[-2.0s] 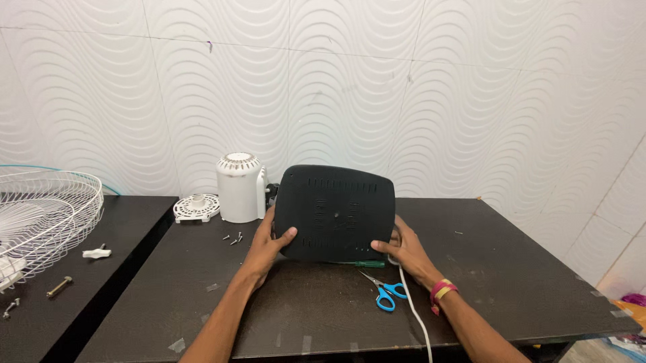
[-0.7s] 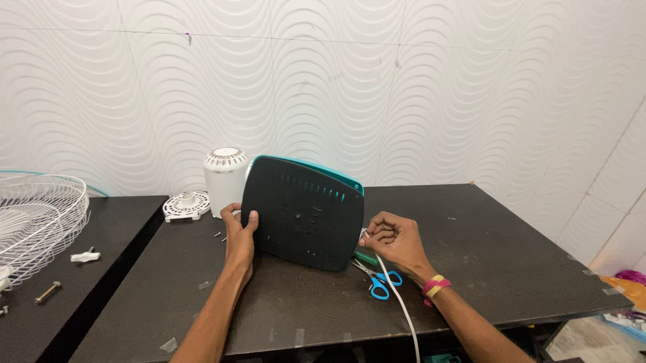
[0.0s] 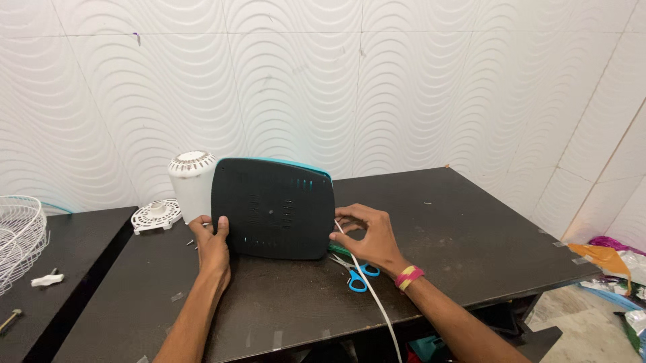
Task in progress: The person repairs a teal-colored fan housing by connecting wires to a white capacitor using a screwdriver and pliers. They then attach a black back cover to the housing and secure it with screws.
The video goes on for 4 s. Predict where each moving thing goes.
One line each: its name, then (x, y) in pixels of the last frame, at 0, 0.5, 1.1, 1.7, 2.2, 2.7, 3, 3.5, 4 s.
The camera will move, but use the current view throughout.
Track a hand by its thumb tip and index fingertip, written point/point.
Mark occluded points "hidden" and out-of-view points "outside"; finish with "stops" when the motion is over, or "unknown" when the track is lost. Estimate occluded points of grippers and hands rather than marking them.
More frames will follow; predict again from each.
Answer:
black back cover: (273, 210) (274, 208) (278, 207) (278, 208) (282, 211) (284, 210) (281, 216) (279, 223) (281, 224)
white power cord: (374, 294) (377, 294) (377, 300) (375, 299) (372, 298) (371, 299) (371, 302) (371, 300) (360, 295)
left hand: (224, 219)/(211, 217) (224, 217)/(215, 213) (228, 221)/(223, 209) (224, 213)/(226, 210) (230, 213)/(227, 207) (231, 211)/(227, 206) (224, 209)/(226, 211) (222, 210)/(227, 210) (224, 210)/(233, 210)
right hand: (333, 234)/(333, 214) (338, 214)/(335, 200) (331, 218)/(337, 201) (330, 225)/(334, 204) (332, 232)/(334, 201) (334, 217)/(335, 202) (333, 228)/(332, 208) (336, 235)/(337, 222) (341, 206)/(330, 190)

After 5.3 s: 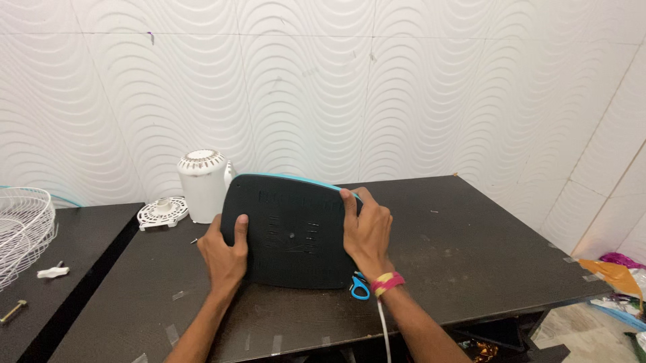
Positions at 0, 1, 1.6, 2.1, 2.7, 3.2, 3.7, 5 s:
black back cover: (293, 233) (294, 228) (304, 221) (330, 216) (327, 222) (323, 219) (324, 220) (320, 229)
teal fan housing: (298, 178) (296, 172) (304, 169) (321, 164) (312, 171) (307, 170) (308, 170) (260, 192)
small silver screw: (197, 245) (197, 245) (197, 245) (197, 245) (197, 245) (197, 245) hidden (260, 191)
left hand: (246, 215)/(235, 222) (245, 212)/(240, 225) (249, 215)/(247, 213) (276, 229)/(272, 220) (275, 233)/(269, 232) (273, 234)/(268, 236) (274, 231)/(271, 233) (264, 232)/(250, 253)
right hand: (344, 188)/(346, 203) (339, 281)/(353, 213) (350, 229)/(359, 229) (383, 190)/(399, 182) unknown

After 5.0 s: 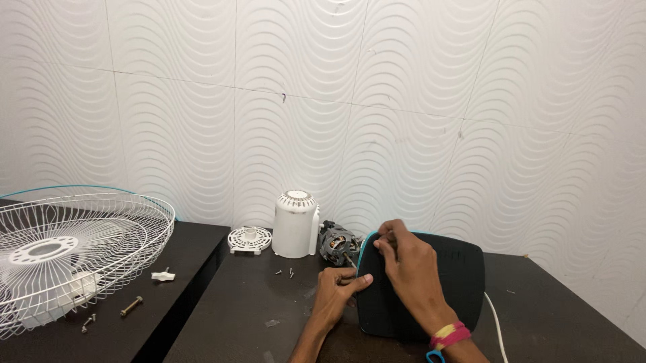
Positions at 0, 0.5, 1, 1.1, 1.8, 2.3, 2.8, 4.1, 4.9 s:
black back cover: (424, 285) (425, 285) (425, 288) (424, 289) (426, 288) (415, 287) (404, 280) (417, 287) (421, 287)
teal fan housing: (368, 239) (367, 239) (364, 246) (367, 241) (369, 241) (385, 230) (402, 230) (414, 235) (418, 234)
green screwdriver: hidden hidden hidden hidden hidden hidden hidden (545, 314) (610, 298)
blue-handled scissors: (435, 355) (435, 355) (435, 355) (435, 355) (435, 355) (435, 355) (435, 355) (435, 355) (553, 331)
left hand: (368, 276)/(352, 294) (368, 278)/(355, 295) (370, 282)/(358, 296) (371, 283)/(359, 296) (372, 281)/(356, 297) (364, 273)/(359, 286) (354, 263)/(346, 280) (368, 272)/(359, 286) (371, 275)/(363, 295)
right hand: (379, 241)/(384, 233) (376, 252)/(379, 244) (368, 241)/(382, 250) (364, 245)/(384, 255) (373, 249)/(384, 244) (388, 238)/(404, 254) (471, 308)/(466, 288) (488, 326)/(514, 339) (548, 334)/(584, 328)

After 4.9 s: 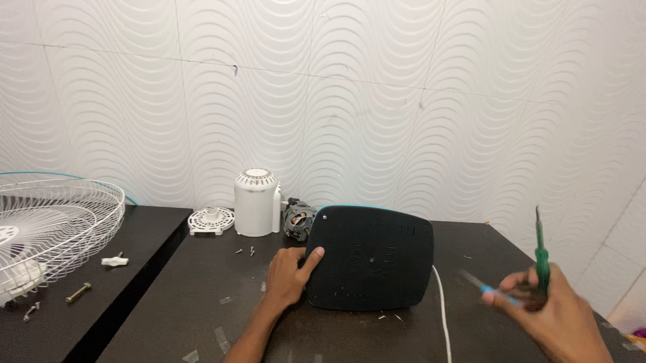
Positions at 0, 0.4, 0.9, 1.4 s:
black back cover: (370, 258) (370, 258) (386, 262) (390, 266)
teal fan housing: (368, 207) (368, 207) (379, 210) (382, 212)
green screwdriver: (542, 257) (473, 254) (427, 236) (388, 242)
blue-handled scissors: (492, 291) (465, 285) (464, 288) (462, 294)
left hand: (320, 249)/(316, 269) (321, 216)/(324, 206) (336, 223)/(348, 221) (351, 231)/(354, 232)
right hand: (486, 294)/(519, 287) (453, 287)/(477, 280) (432, 239)/(432, 230) (391, 245)/(396, 237)

